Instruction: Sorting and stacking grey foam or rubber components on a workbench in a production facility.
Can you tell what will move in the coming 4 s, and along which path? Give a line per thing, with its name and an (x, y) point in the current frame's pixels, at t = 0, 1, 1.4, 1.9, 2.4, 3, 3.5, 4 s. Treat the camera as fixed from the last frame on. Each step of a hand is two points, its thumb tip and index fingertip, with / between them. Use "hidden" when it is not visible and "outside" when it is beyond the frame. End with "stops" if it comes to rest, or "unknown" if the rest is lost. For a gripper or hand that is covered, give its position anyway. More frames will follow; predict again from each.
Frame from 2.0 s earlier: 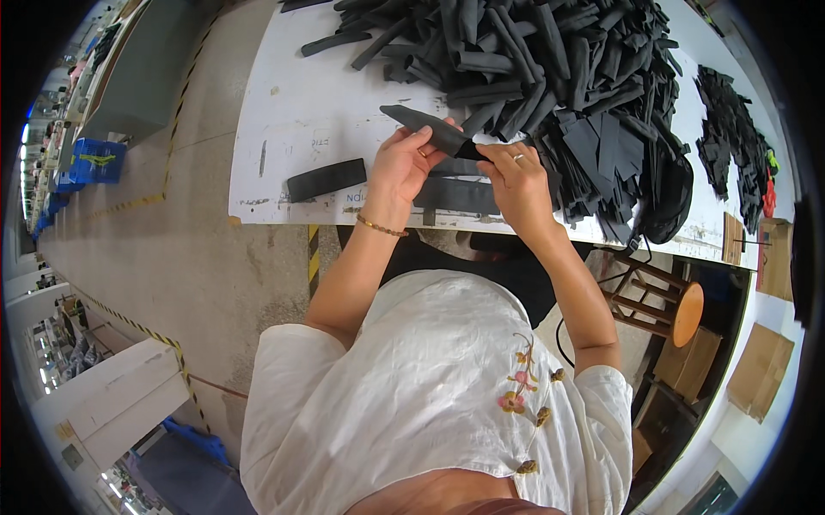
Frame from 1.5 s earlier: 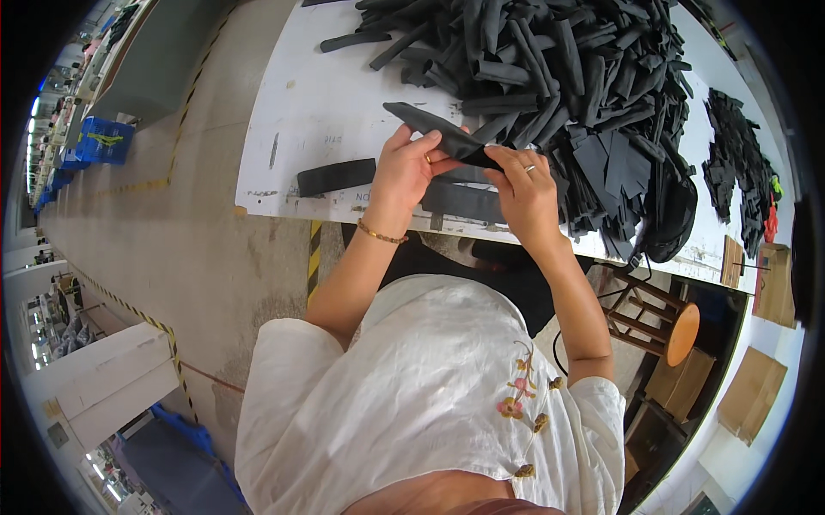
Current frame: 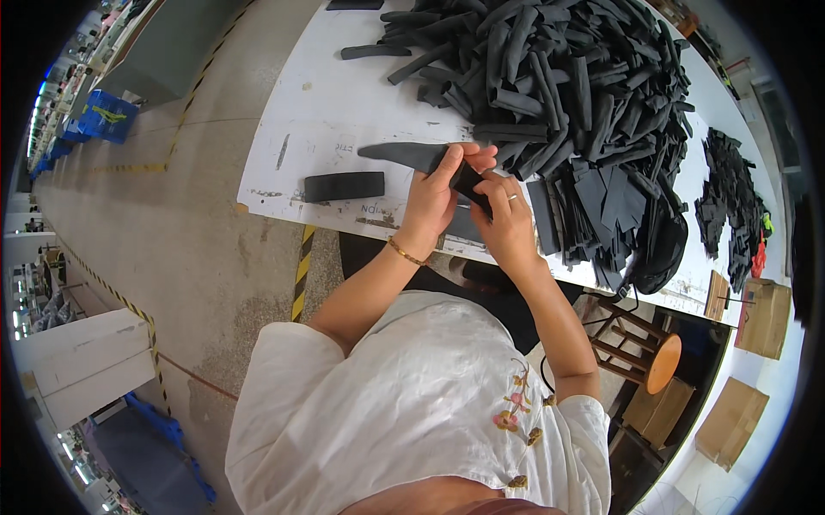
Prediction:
grey fabric sleeve: (419, 158) (435, 150) (431, 151) (429, 149) (454, 162) (470, 222) stops
left hand: (457, 147)/(474, 150) (449, 132)/(469, 131) (450, 138)/(470, 136) (436, 133)/(463, 126) (410, 133)/(424, 125) (437, 199)/(434, 194) (489, 121)/(492, 117) (490, 137)/(491, 129)
right hand: (481, 203)/(483, 187) (490, 199)/(497, 193) (486, 197)/(491, 190) (475, 180)/(483, 178) (484, 173)/(492, 170) (497, 224)/(507, 222) (602, 193)/(605, 191) (586, 223)/(587, 217)

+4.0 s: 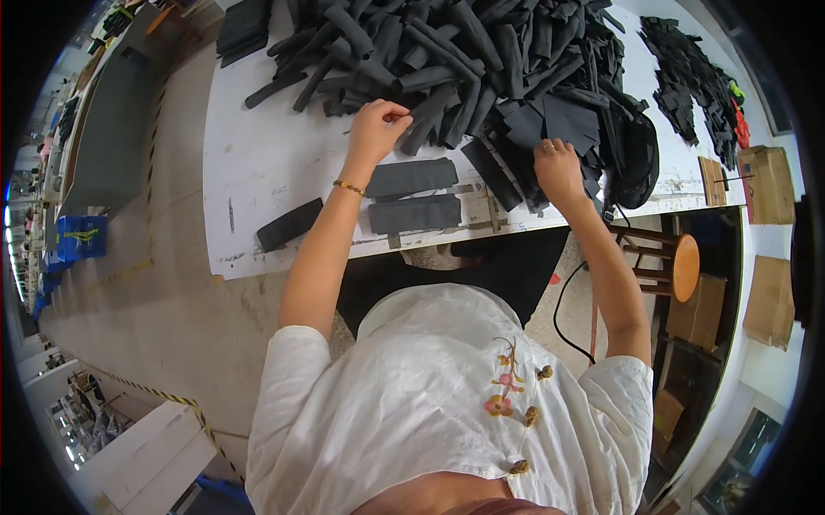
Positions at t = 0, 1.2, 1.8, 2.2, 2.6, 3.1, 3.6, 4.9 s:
grey fabric sleeve: hidden (359, 157) (357, 148) (320, 152) (314, 160) (343, 163) (348, 159) (361, 177)
flat black insert strip: hidden (409, 167) (410, 158) (394, 171) (403, 189) (410, 171) hidden hidden
left hand: (406, 120)/(404, 112) (360, 142)/(368, 144) (359, 137)/(370, 134) (366, 142)/(368, 123) (350, 144)/(369, 139) (356, 144)/(372, 131) (350, 140)/(371, 127) (316, 170)/(324, 165)
right hand: (542, 162)/(540, 155) (442, 181)/(426, 163) (454, 172)/(428, 155) (406, 185)/(395, 155) (410, 199)/(406, 176) (419, 180)/(419, 173) (414, 168)/(413, 164) (414, 171)/(416, 167)

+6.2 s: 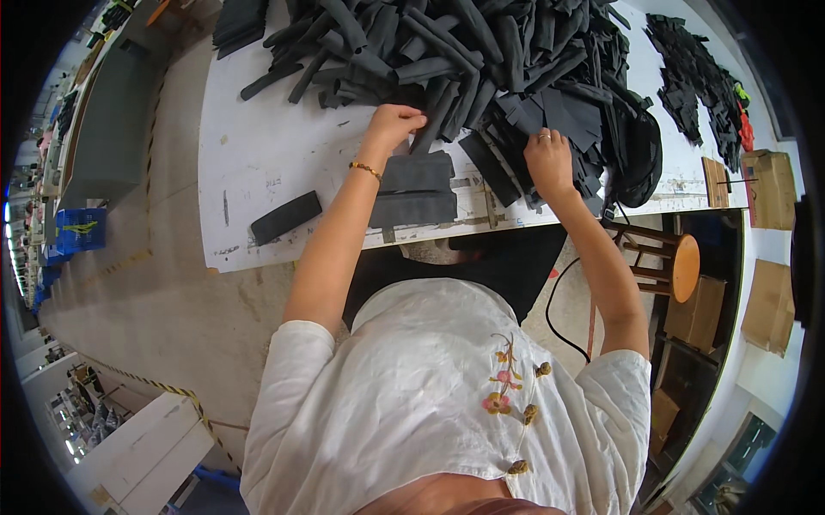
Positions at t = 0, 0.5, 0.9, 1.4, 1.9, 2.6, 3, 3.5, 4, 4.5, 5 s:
grey fabric sleeve: (405, 99) (352, 118) (317, 138) (328, 138) (345, 143) (313, 145) (300, 149) (304, 155) (324, 163) stops
flat black insert strip: hidden (485, 121) (387, 174) (390, 153) (391, 148) (395, 170) (394, 164) (371, 160) (388, 160) hidden hidden
left hand: (425, 119)/(421, 117) (353, 109)/(355, 120) (313, 138)/(332, 127) (330, 130)/(340, 128) (346, 131)/(359, 129) (353, 137)/(369, 131) (353, 137)/(368, 132) (349, 138)/(375, 128) (351, 144)/(374, 127) (331, 142)/(351, 125) (335, 146)/(352, 128)
right hand: (536, 146)/(538, 143) (479, 140)/(494, 133) (416, 189)/(415, 169) (408, 167)/(397, 144) (413, 159)/(397, 136) (411, 180)/(407, 159) (407, 185)/(407, 165) (386, 177)/(378, 163) (405, 173)/(398, 165) stops

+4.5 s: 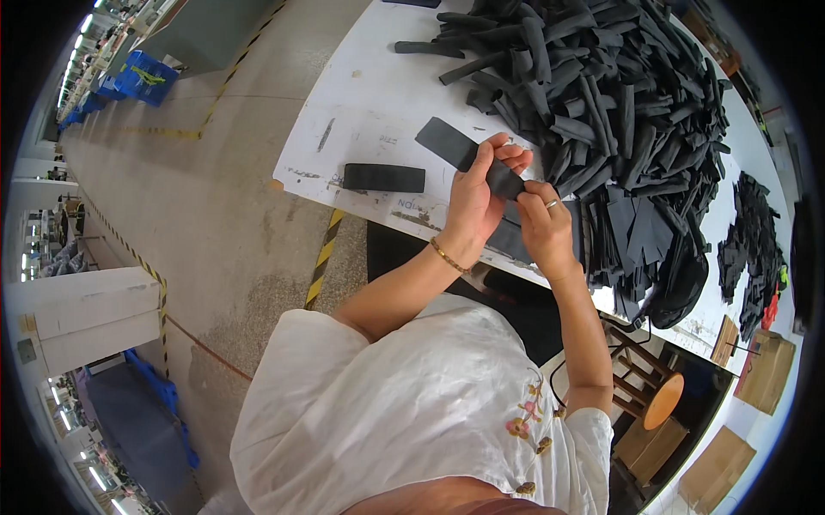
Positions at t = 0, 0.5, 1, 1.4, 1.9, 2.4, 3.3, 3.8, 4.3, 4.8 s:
grey fabric sleeve: (469, 157) (466, 159) (465, 143) (487, 172) (507, 173) (508, 173) (530, 227) (519, 228) (521, 225) (521, 208)
left hand: (484, 141)/(505, 138) (486, 146)/(505, 140) (476, 127)/(502, 116) (446, 139)/(457, 140) (462, 126)/(470, 136) (472, 151)/(474, 159) (512, 196)/(505, 200) (501, 189)/(504, 198) (505, 208)/(510, 213) (502, 216)/(502, 222)
right hand: (519, 203)/(523, 197) (518, 202)/(522, 196) (542, 180)/(539, 181) (519, 201)/(530, 196) (538, 186)/(539, 182) (530, 216)/(530, 197) (532, 195)/(530, 196) (536, 196)/(531, 197) (536, 214)/(526, 212) (533, 198)/(526, 200)

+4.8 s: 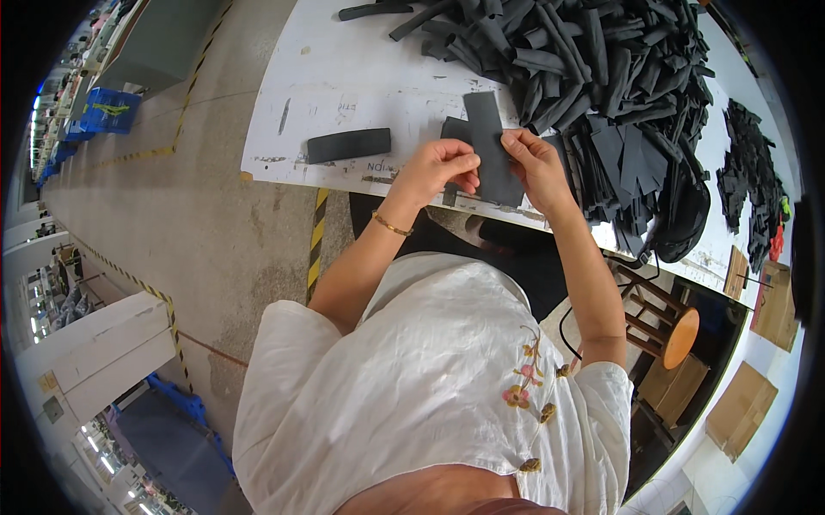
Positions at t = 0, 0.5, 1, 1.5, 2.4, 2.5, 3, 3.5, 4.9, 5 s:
grey fabric sleeve: (492, 148) (480, 181) (491, 184) stops
grey fabric sleeve: hidden hidden (542, 99) (504, 111) (464, 115) (464, 116) (470, 118) (468, 109) (445, 88) (427, 85)
flat black insert strip: hidden hidden hidden hidden hidden hidden (621, 164) (607, 141) (499, 150) (494, 140)
left hand: (477, 162)/(478, 168) (453, 172)/(439, 167) (490, 139)/(487, 135) (497, 111)/(504, 115) (460, 112)/(469, 109) (459, 114)/(469, 109) (463, 113)/(473, 108) (461, 103)/(472, 100) (492, 105)/(510, 112) (480, 98)/(500, 103)
right hand: (507, 138)/(500, 141) (512, 185)/(513, 174) (548, 71)/(551, 63) (566, 111)/(564, 113) (627, 164)/(630, 153) (626, 164)/(632, 147) (624, 180)/(630, 157) (604, 163)/(611, 141) (496, 162)/(504, 140) (500, 160)/(509, 142)

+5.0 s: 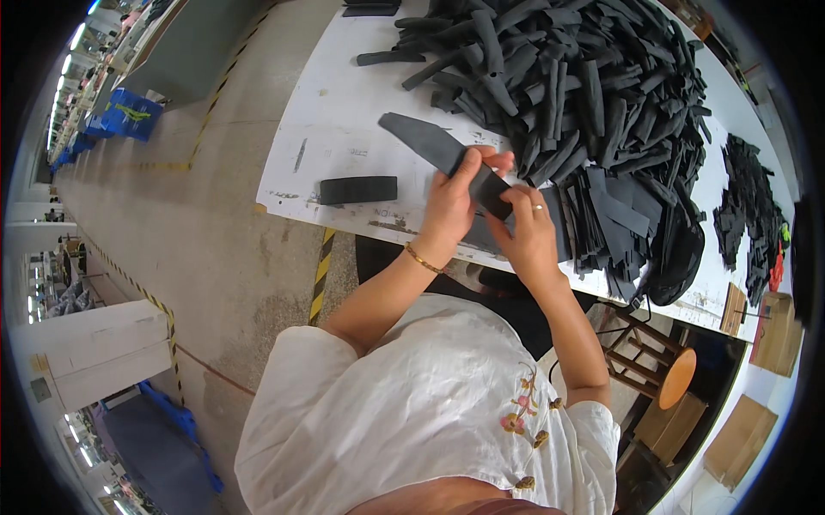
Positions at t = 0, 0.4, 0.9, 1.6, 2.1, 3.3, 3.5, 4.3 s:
grey fabric sleeve: (429, 143) (444, 159) (443, 159) (436, 155) (445, 152) (477, 231) stops
left hand: (478, 155)/(497, 159) (450, 136)/(470, 131) (453, 143)/(477, 143) (448, 141)/(470, 139) (440, 130)/(462, 120) (465, 125)/(465, 122) (498, 91)/(486, 95) (423, 119)/(436, 128)
right hand: (496, 212)/(505, 196) (506, 208)/(511, 203) (496, 200)/(499, 196) (487, 195)/(490, 189) (498, 177)/(502, 179) (552, 207)/(558, 205) (615, 207)/(617, 201) (547, 198)/(564, 189)

